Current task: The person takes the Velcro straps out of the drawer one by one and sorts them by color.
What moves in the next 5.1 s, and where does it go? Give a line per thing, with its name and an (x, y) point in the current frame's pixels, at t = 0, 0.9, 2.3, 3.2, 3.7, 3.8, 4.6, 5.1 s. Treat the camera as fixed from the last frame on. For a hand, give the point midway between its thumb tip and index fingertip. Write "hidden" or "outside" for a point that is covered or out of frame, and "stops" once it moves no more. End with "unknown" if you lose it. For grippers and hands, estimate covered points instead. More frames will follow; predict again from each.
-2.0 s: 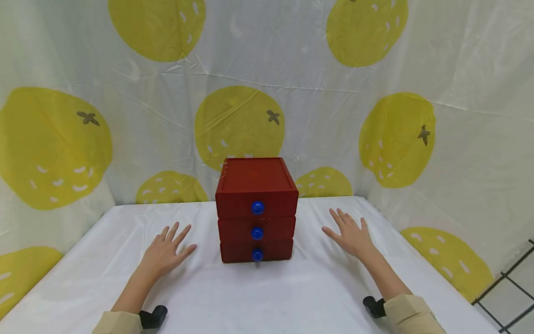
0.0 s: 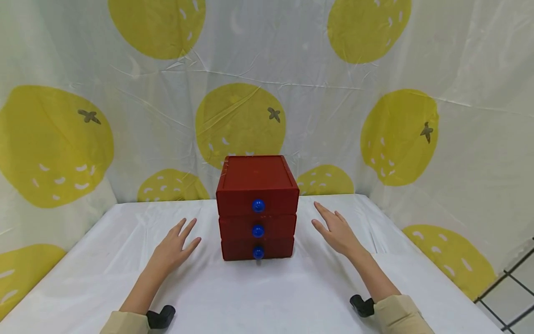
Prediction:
left hand: (201, 231) (205, 225) (216, 218) (242, 218) (259, 220) (261, 220) (270, 214) (271, 211)
right hand: (319, 212) (315, 212) (304, 210) (300, 210) stops

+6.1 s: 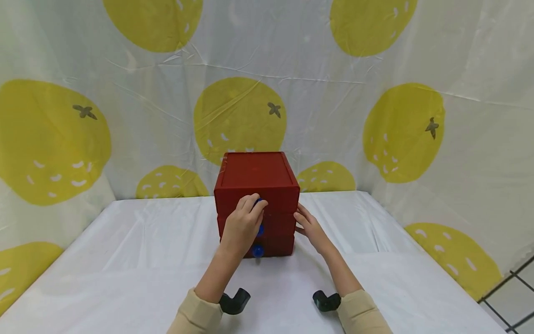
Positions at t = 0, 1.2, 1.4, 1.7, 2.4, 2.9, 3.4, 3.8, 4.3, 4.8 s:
red top drawer with blue knob: (257, 200) (257, 204) (258, 205) (258, 205) (258, 207) (258, 208) (259, 210) (259, 212) stops
left hand: (270, 209) (271, 215) (271, 215) (271, 215) (272, 217) (273, 221) (273, 227) (272, 231) (271, 236) (271, 237)

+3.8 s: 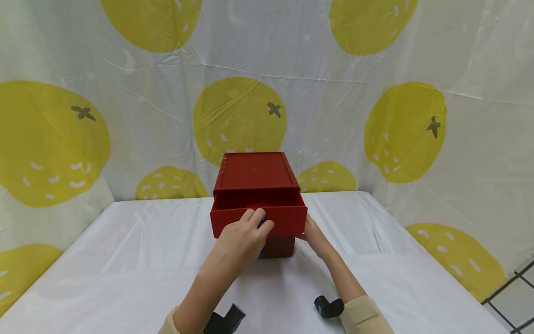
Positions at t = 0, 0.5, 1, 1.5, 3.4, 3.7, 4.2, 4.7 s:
left hand: (272, 232) (270, 238) (271, 239) (277, 244) (268, 213) (268, 215) (268, 219) (270, 222)

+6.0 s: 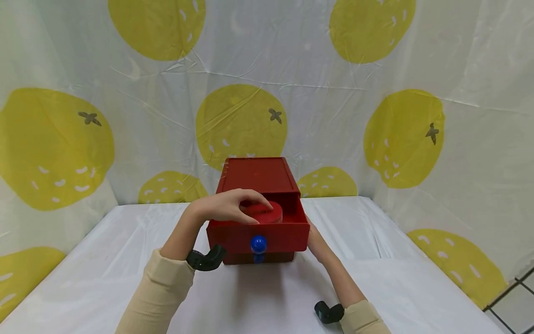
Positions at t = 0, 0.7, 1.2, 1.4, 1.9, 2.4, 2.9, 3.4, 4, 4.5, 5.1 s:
red Velcro strap roll: (263, 212) (246, 199) (227, 189) (218, 184) (186, 187) (167, 200) (155, 220) (159, 236) (160, 248) stops
left hand: (271, 218) (253, 209) (236, 200) (228, 196) (198, 197) (177, 208) (165, 225) (167, 240) (167, 251) (175, 238) (187, 220)

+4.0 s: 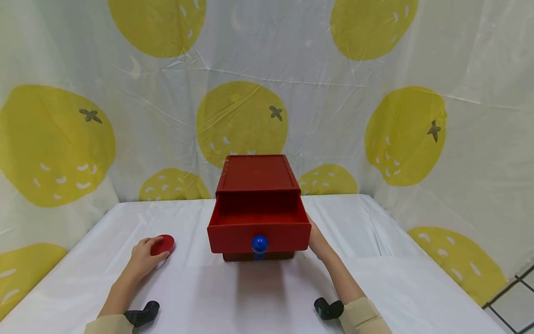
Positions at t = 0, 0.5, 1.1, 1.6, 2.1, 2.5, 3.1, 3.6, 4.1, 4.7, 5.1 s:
left hand: (168, 248) (176, 235) (188, 218) (201, 211) (210, 210) (219, 217) (236, 239) (242, 246) (244, 244) (244, 242) (243, 232)

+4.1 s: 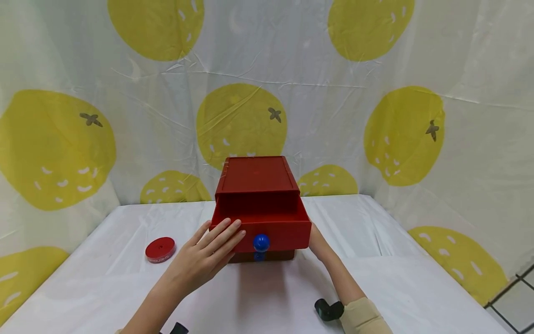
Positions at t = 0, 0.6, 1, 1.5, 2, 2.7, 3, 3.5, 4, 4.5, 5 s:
red top drawer with blue knob: (260, 224) (260, 222) (258, 217) (258, 212) (257, 207) stops
left hand: (243, 245) (243, 242) (242, 233) (241, 224) (242, 216) (243, 211) (242, 211) (245, 214) (252, 226) (264, 241) (268, 247)

